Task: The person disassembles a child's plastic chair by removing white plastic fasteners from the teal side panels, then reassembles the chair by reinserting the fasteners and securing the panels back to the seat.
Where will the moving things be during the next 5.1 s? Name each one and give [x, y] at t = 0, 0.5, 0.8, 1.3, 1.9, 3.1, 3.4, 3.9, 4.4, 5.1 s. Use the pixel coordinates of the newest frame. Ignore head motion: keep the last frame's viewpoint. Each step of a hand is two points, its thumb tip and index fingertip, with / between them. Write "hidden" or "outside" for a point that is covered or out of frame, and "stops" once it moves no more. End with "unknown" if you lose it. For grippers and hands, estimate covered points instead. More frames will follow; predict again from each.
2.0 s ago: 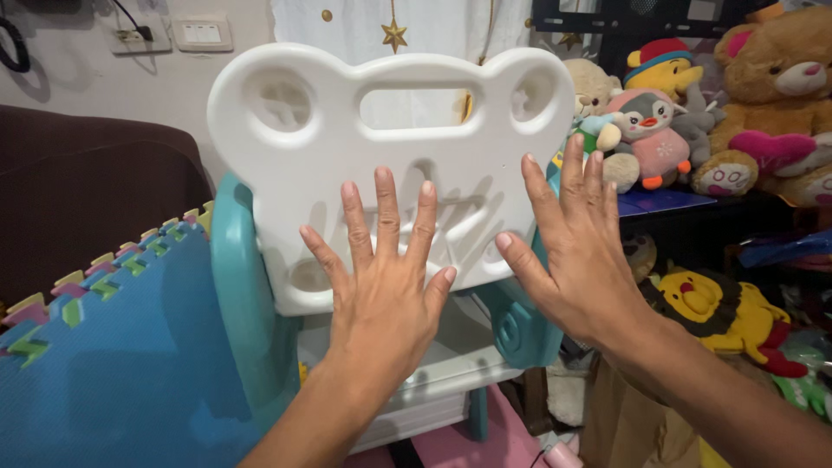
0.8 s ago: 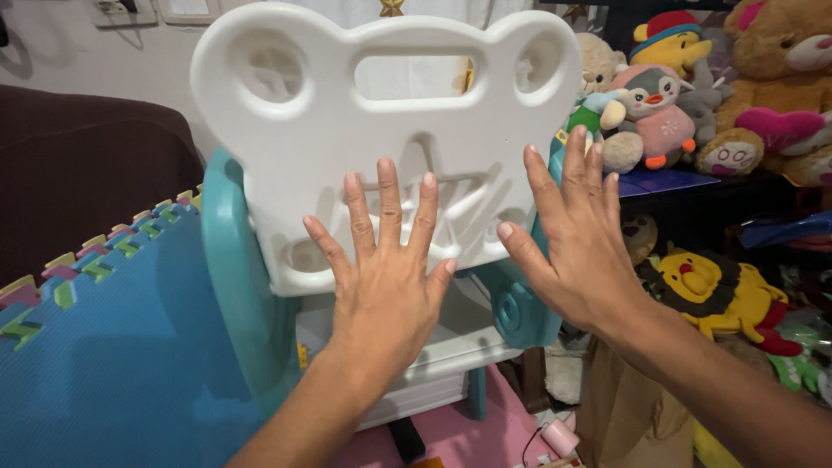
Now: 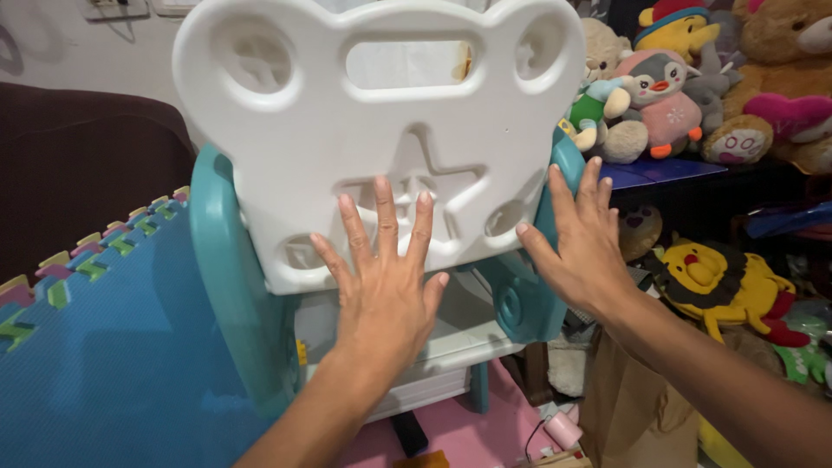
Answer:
white and teal plastic child's chair: [390, 189] [385, 193] [384, 195] [420, 196] [379, 182] [366, 210] [366, 211] [386, 218] [379, 224] [394, 233]
teal car-shaped side panel: [546, 247] [557, 243] [578, 254] [610, 297] hidden [462, 295] [442, 296] [473, 287] [463, 294] [482, 319]
white plastic screw fastener: hidden hidden hidden hidden hidden hidden [425, 305] [429, 293] [418, 301] [456, 307]
left hand: [445, 281]/[428, 195] [439, 288]/[433, 207] [438, 296]/[441, 209] [416, 252]/[438, 181] [446, 270]/[363, 163] [322, 233]/[395, 240] [396, 262]/[370, 248] [388, 237]/[378, 250] [377, 241]/[366, 255] [423, 252]/[408, 269]
right hand: [523, 232]/[557, 170] [548, 224]/[580, 205] [562, 242]/[602, 216] [588, 264]/[646, 241] [518, 235]/[601, 153] [380, 166]/[531, 143] [405, 165]/[507, 135] [418, 303]/[446, 298] [415, 305]/[438, 293] [446, 309]/[459, 314]

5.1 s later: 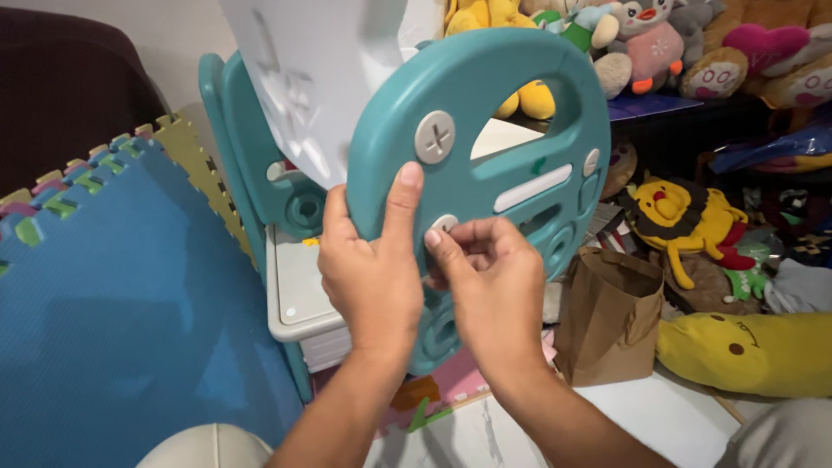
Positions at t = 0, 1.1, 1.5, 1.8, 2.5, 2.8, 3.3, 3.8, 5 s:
white and teal plastic child's chair: [377, 143] [374, 156] [387, 162] [387, 173] [380, 176] [380, 167] stops
teal car-shaped side panel: [484, 198] [481, 204] [503, 245] [491, 270] [493, 257] [494, 242] [483, 237] [490, 225] [488, 231]
white plastic screw fastener: [435, 137] [435, 137] [435, 137] [436, 176] [437, 256] [438, 228] [422, 218] [443, 192] [438, 208]
white plastic screw fastener: [443, 230] [435, 239] [438, 273] stops
left hand: [409, 170]/[391, 193] [399, 172]/[383, 195] [459, 196]/[391, 179] [463, 246]/[369, 180] [418, 205]/[379, 224] [397, 182]/[384, 202] [401, 221]/[375, 228] [412, 198]/[375, 192] [410, 206]/[376, 204]
right hand: [432, 235]/[445, 242] [426, 239]/[448, 233] [506, 190]/[495, 186] [493, 227]/[489, 254] [424, 275]/[459, 268] [420, 239]/[453, 249] [430, 195]/[417, 236] [436, 196]/[465, 199] [445, 190]/[441, 227]

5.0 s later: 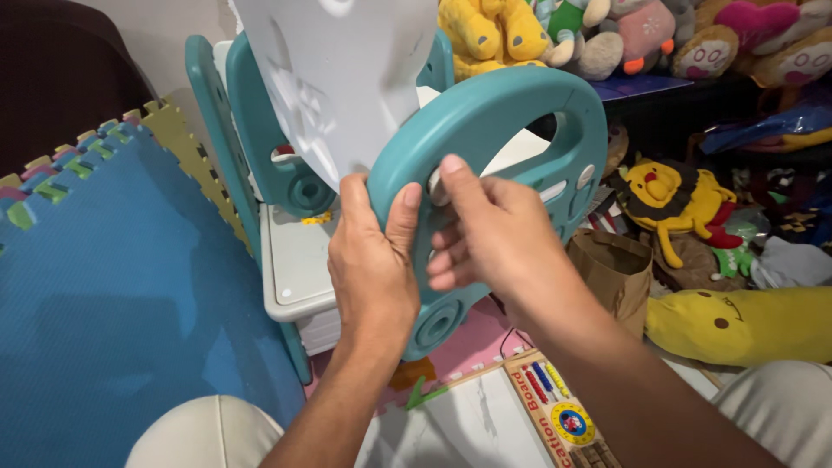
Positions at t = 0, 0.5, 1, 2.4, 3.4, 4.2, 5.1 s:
left hand: [413, 182]/[377, 181] [415, 183]/[375, 179] [414, 185]/[379, 187] [414, 180]/[381, 186] [414, 173]/[380, 177] [413, 169]/[380, 176] [402, 169]/[373, 184]
right hand: [448, 167]/[442, 205] [439, 170]/[461, 164] [447, 170]/[479, 152] [449, 201]/[472, 182] [440, 263]/[452, 252] [443, 262]/[464, 233] [445, 231]/[458, 243]

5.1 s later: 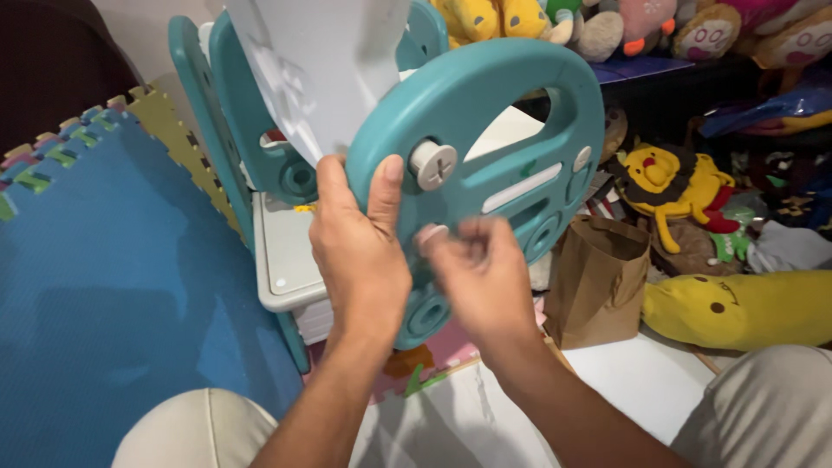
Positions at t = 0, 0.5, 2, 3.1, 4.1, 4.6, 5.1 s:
teal car-shaped side panel: [478, 191] [476, 192] [480, 191] [481, 197] [453, 201] [424, 204] [395, 210]
white plastic screw fastener: [434, 165] [434, 165] [434, 165] [439, 168] [605, 187] [573, 201] [544, 214]
white plastic screw fastener: [433, 238] [431, 243] [438, 245] hidden [618, 212] hidden hidden
white plastic screw fastener: [582, 159] [582, 159] [582, 159] [582, 159] [582, 159] [582, 159] [550, 178]
left hand: [393, 155]/[364, 172] [392, 161]/[363, 180] [397, 158]/[367, 176] [401, 161]/[369, 182] [345, 146]/[319, 170] [303, 130]/[260, 142] [385, 140]/[352, 76]
right hand: [441, 220]/[454, 233] [446, 222]/[447, 247] [449, 222]/[445, 240] [432, 145]/[444, 164] [600, 164]/[584, 181] [558, 181]/[552, 184] [537, 179]/[532, 196]

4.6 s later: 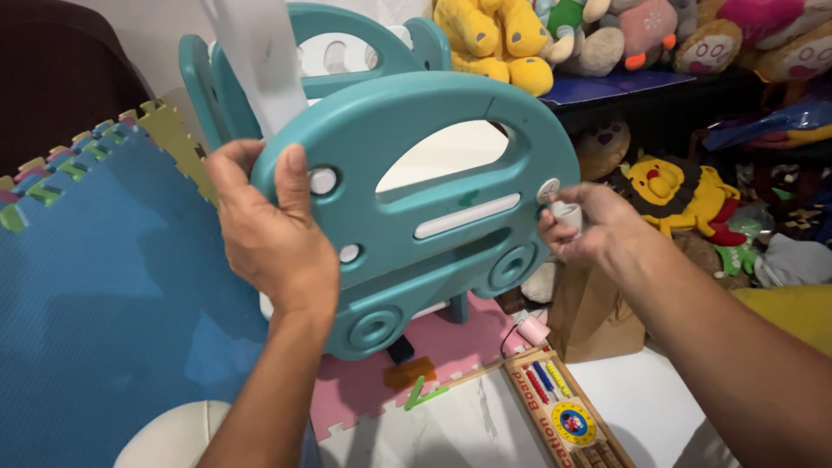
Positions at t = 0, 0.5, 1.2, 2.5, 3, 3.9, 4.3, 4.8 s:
white and teal plastic child's chair: [351, 137] [362, 132] [359, 127] [356, 119] [357, 126] [350, 127] stops
teal car-shaped side panel: [416, 218] [388, 223] [384, 211] [377, 201] [378, 209] [375, 215] stops
white plastic screw fastener: [567, 216] [538, 229] [532, 217] hidden [534, 195] hidden hidden hidden
white plastic screw fastener: hidden hidden [539, 239] hidden hidden [534, 241] [537, 245] [543, 255]
white plastic screw fastener: [547, 191] [527, 199] [523, 165] [520, 159] [518, 166] [508, 175] [505, 167] [510, 175]
left hand: [298, 147]/[258, 157] [381, 155]/[348, 95] [372, 150]/[358, 74] [345, 122]/[354, 70] [353, 131]/[356, 77] [354, 143]/[351, 80] stops
right hand: [554, 195]/[548, 198] [533, 193]/[528, 209] [527, 188]/[520, 209] [517, 187]/[517, 211] [503, 206]/[535, 199] [513, 200]/[513, 221] [521, 189]/[511, 216] [524, 206]/[524, 219]

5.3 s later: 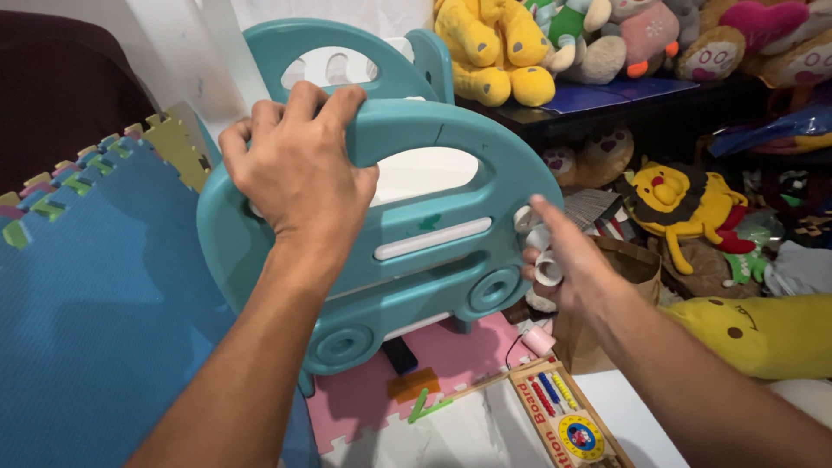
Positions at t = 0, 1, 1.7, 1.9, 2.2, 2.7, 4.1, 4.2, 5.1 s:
white and teal plastic child's chair: [354, 148] [355, 151] [356, 150] [357, 151] [360, 150] [361, 151] [363, 159] [360, 152] [382, 145]
teal car-shaped side panel: [382, 235] [382, 239] [383, 238] [383, 238] [385, 238] [385, 239] [394, 250] [412, 253] [516, 264]
white plastic screw fastener: [539, 238] [541, 237] [538, 236] [537, 235] [536, 237] [560, 249] [542, 201] [535, 194] [642, 173]
white plastic screw fastener: [549, 270] [556, 267] [540, 275] [542, 271] [548, 270] [562, 286] [566, 228] [557, 220] [655, 194]
white plastic screw fastener: [525, 220] [527, 222] [530, 222] [528, 221] [529, 222] [553, 224] [526, 177] [517, 166] [636, 148]
left hand: [362, 163]/[356, 102] [364, 169]/[358, 107] [362, 164]/[359, 109] [363, 167]/[361, 110] [368, 168]/[363, 109] [365, 164]/[363, 110] [383, 176]/[385, 122] [403, 178]/[410, 131] [485, 193]/[460, 124]
right hand: [537, 201]/[528, 231] [537, 204]/[521, 238] [520, 224]/[533, 225] [537, 203]/[527, 229] [529, 209]/[521, 232] [555, 220]/[541, 227] [542, 149]/[502, 186] [533, 133]/[509, 179] [642, 121]/[635, 152]

